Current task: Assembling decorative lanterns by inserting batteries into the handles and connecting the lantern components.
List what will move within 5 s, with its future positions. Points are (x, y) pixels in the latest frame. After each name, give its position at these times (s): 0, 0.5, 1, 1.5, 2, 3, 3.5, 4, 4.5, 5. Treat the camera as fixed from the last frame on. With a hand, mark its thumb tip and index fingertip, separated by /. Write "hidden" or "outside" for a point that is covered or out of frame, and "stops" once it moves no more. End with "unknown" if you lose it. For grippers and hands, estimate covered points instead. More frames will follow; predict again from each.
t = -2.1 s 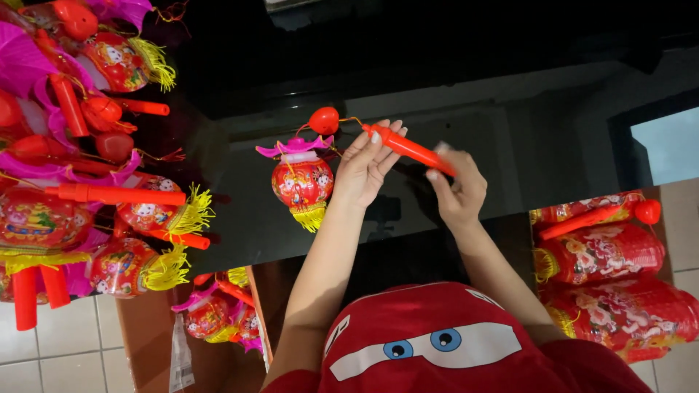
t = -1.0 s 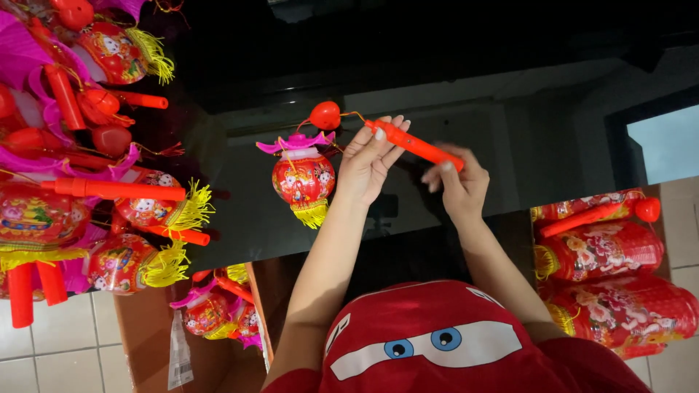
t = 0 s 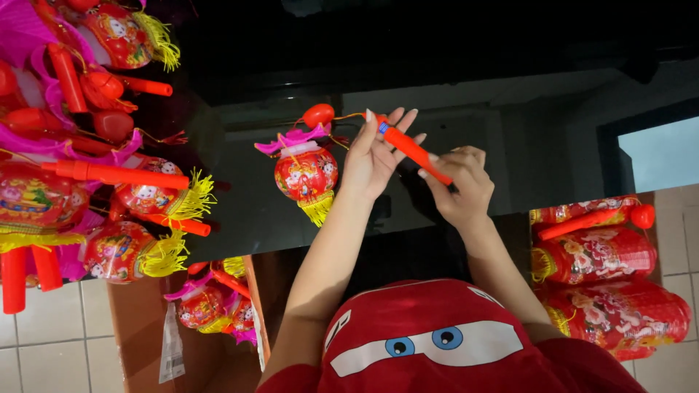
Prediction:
red handle tube: (417, 154) (413, 180) (458, 91) (415, 82) (415, 82) (408, 83) (412, 147) (413, 148) stops
blue and white battery: (383, 129) (389, 143) (386, 159) (382, 154) (397, 145) (428, 127) stops
blue and white battery: hidden hidden (396, 151) (390, 147) (389, 141) (418, 124) (433, 116) stops
left hand: (370, 115)/(385, 116) (376, 113)/(396, 117) (388, 121)/(408, 128) (375, 116)/(395, 118) (369, 116)/(389, 113) (377, 122)/(385, 112) (367, 123)/(372, 112) (383, 128)/(382, 115) stops
right hand: (420, 168)/(430, 160) (405, 193)/(406, 174) (478, 63)/(474, 88) (424, 98)/(431, 105) (386, 156)/(388, 119) (412, 91)/(408, 72) (411, 160)/(414, 136) (418, 163)/(417, 150) (411, 166)/(427, 148) (416, 162)/(422, 148)

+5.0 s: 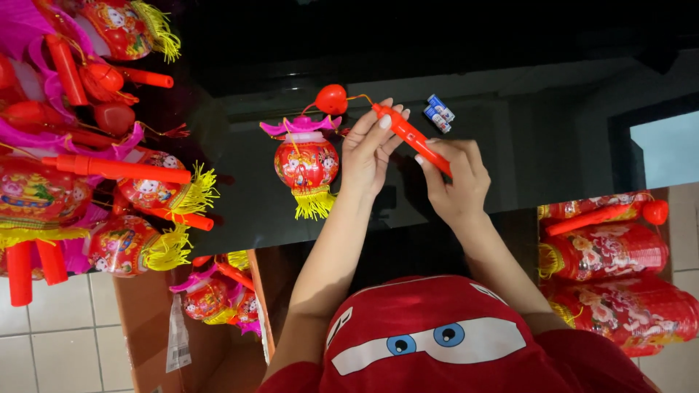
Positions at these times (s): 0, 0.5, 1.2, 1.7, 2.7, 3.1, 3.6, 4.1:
red lantern with pink roof: (305, 162) (305, 161) (304, 161) (305, 159) (211, 326) (208, 309) (226, 323) (226, 323)
red handle tube: (419, 144) (419, 140) (419, 144) (419, 131) (250, 301) (235, 283) (241, 286) (241, 286)
red lantern with pink roof: (40, 192) (40, 192) (40, 192) (40, 192) (40, 192) (40, 192) (40, 192) (8, 190)
left hand: (389, 120)/(388, 100) (391, 119)/(391, 100) (394, 119)/(393, 100) (410, 150)/(405, 135) (229, 330)/(167, 333) (229, 317)/(183, 332) (112, 209)/outside (73, 211)/outside
right hand: (422, 154)/(429, 140) (422, 154)/(429, 145) (409, 154)/(422, 134) (431, 148)/(429, 129) (249, 313)/(239, 294) (242, 327)/(232, 305) (252, 263)/(238, 256) (280, 225)/(265, 218)

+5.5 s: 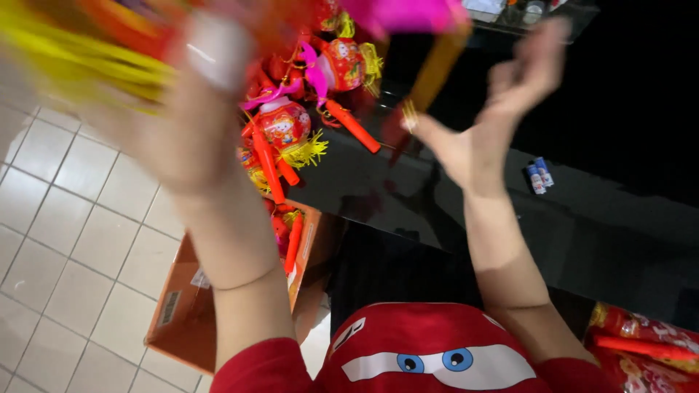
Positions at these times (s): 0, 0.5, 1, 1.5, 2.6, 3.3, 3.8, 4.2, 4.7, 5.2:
red lantern with pink roof: (240, 33) (509, 121) (517, 183) (513, 206) (533, 181) (545, 155) (493, 154) (448, 140) (479, 159) (503, 163)
red handle tube: hidden (515, 202) (510, 229) (506, 253) (505, 240) (505, 218) (515, 230) (521, 221) (658, 160) (670, 160)
left hand: (78, 86)/outside (459, 155)/(491, 124) (473, 195)/(487, 146) (521, 166)/(530, 160) (498, 192)/(497, 182) (490, 182)/(475, 153) (492, 201)/(475, 138) (465, 193)/(473, 156) (445, 182)/(480, 159) (453, 153)/(505, 166)
right hand: (411, 120)/(535, 39) (565, 169)/(621, 82) (558, 165)/(594, 123) (532, 196)/(566, 136) (562, 169)/(586, 138) (587, 148)/(611, 128) (544, 180)/(568, 123) (519, 224)/(536, 163) (656, 152)/outside (680, 160)/outside

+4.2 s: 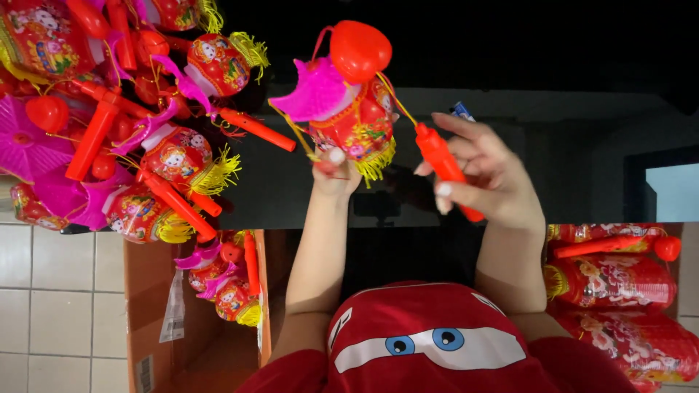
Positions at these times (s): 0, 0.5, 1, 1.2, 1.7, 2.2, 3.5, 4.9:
red lantern with pink roof: (349, 118) (382, 134) (405, 132) (409, 128) (419, 103) (433, 117) (404, 116) (424, 105)
red handle tube: (451, 177) (557, 79) (564, 80) (561, 78) (563, 79) (565, 88) (447, 93) (476, 101)
left hand: (388, 166)/(385, 122) (362, 164)/(391, 126) (361, 128)/(418, 126) (365, 122)/(427, 125) (382, 123)/(410, 131) (339, 140)/(331, 98) (398, 135)/(391, 102) (406, 154)/(408, 159)
right hand: (443, 189)/(442, 118) (547, 81)/(587, 23) (568, 90)/(623, 8) (573, 80)/outside (579, 84)/outside (569, 108)/(616, 20) (419, 118)/(431, 62) (441, 125)/(486, 55)

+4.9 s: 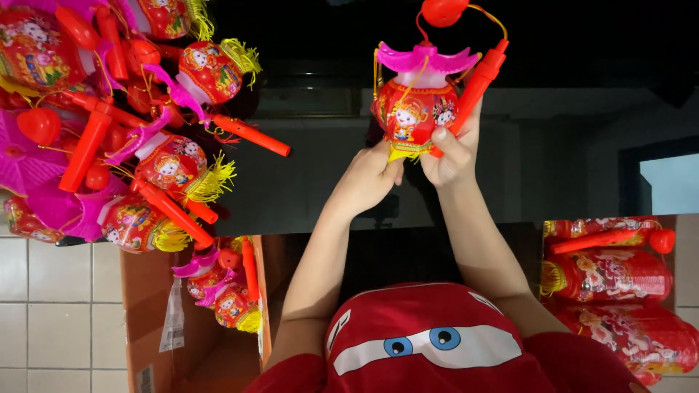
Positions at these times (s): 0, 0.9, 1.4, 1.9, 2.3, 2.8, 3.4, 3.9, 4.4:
red lantern with pink roof: (417, 109) (417, 108) (394, 103) (382, 103) (366, 116) (362, 118) (332, 125) stops
red handle tube: (469, 104) (465, 132) (492, 138) (469, 155) (479, 131) (450, 132) (436, 130) (432, 143) (436, 145)
left hand: (401, 158)/(403, 163) (440, 159)/(390, 92) (410, 152)/(367, 87) (399, 151)/(347, 90) (366, 171)/(356, 115) (367, 134)/(344, 105) (418, 147)/(390, 110) (420, 115)/(428, 96) (417, 124)/(427, 107)
right hand: (434, 128)/(477, 58) (417, 151)/(473, 89) (454, 144)/(477, 112) (418, 165)/(420, 155) (415, 155)/(436, 112) (445, 138)/(431, 123) (438, 130)/(428, 108) (451, 161)/(436, 147) (455, 165)/(440, 184)

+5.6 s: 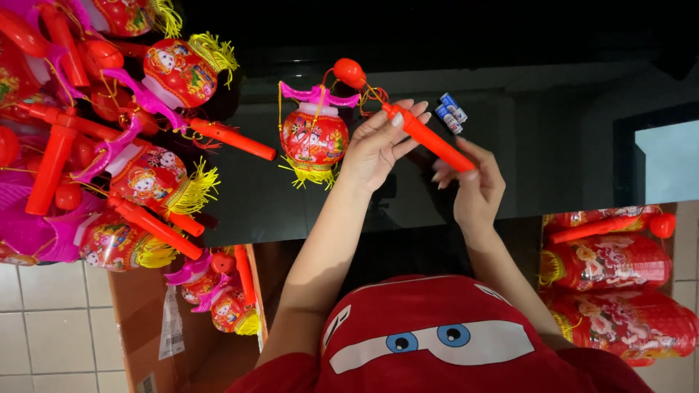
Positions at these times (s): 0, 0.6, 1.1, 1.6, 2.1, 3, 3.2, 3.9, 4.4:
blue and white battery: (449, 119) (449, 119) (449, 119) (444, 121) (478, 130) hidden hidden hidden hidden
blue and white battery: (453, 107) (453, 107) (453, 107) (453, 107) (453, 107) (453, 107) (450, 107) (446, 137) (444, 138)
red handle tube: (438, 145) (432, 146) (436, 135) (419, 130) (425, 152) (424, 144) stops
left hand: (401, 117)/(410, 100) (402, 121)/(412, 103) (427, 144)/(417, 119) (426, 148)/(402, 130) (433, 155)/(407, 153) stops
right hand: (459, 166)/(457, 146) (454, 165)/(448, 150) (446, 164)/(461, 144) (446, 134)/(457, 124) (481, 142)/(486, 132) (473, 117)/(480, 95) (445, 117)/(449, 89) (444, 141)/(451, 119) (443, 140)/(447, 123)

